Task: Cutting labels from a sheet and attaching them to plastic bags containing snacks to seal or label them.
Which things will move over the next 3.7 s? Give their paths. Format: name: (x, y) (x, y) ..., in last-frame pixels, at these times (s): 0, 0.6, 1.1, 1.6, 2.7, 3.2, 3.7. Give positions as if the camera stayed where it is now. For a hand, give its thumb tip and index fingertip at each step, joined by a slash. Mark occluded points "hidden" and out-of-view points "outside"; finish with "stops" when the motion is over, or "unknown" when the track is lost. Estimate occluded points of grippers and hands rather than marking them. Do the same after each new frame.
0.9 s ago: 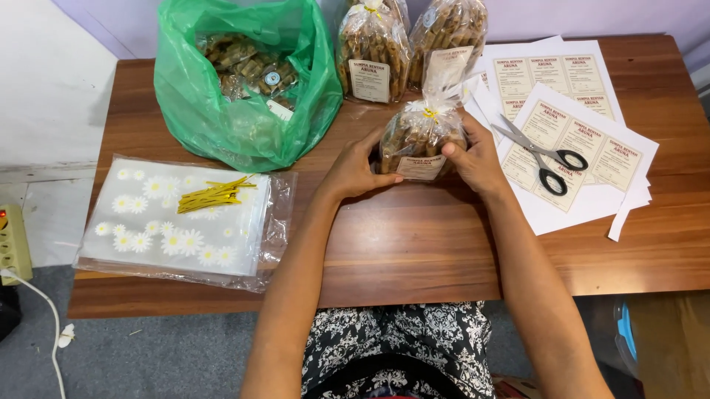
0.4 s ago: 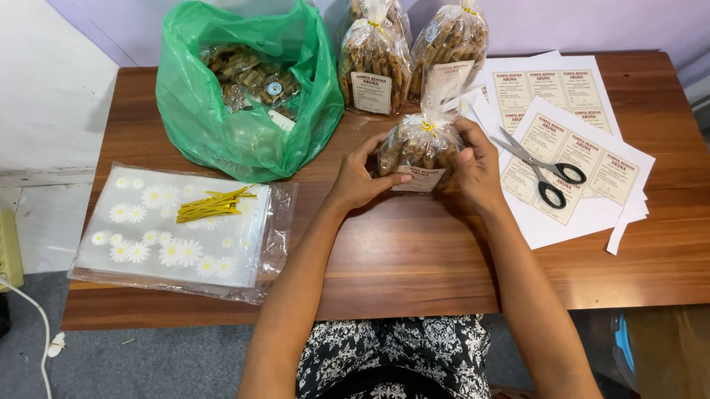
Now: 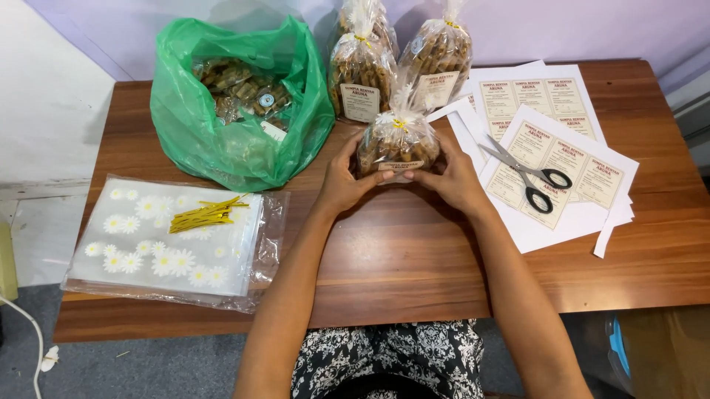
labeled clear snack bag with yellow twist tie: (398, 144) (416, 129) (415, 126) (422, 120) (445, 84) (442, 92) (440, 91)
left hand: (393, 174)/(372, 128) (407, 153)/(391, 119) (405, 147)/(388, 115) (411, 153)/(388, 109) (433, 135)/(405, 83) (423, 141)/(402, 93) (427, 157)/(405, 110)
right hand: (403, 176)/(421, 131) (423, 160)/(445, 118) (434, 147)/(455, 110) (433, 143)/(460, 105) (455, 89)/(477, 59) (452, 101)/(475, 72) (444, 104)/(471, 73)

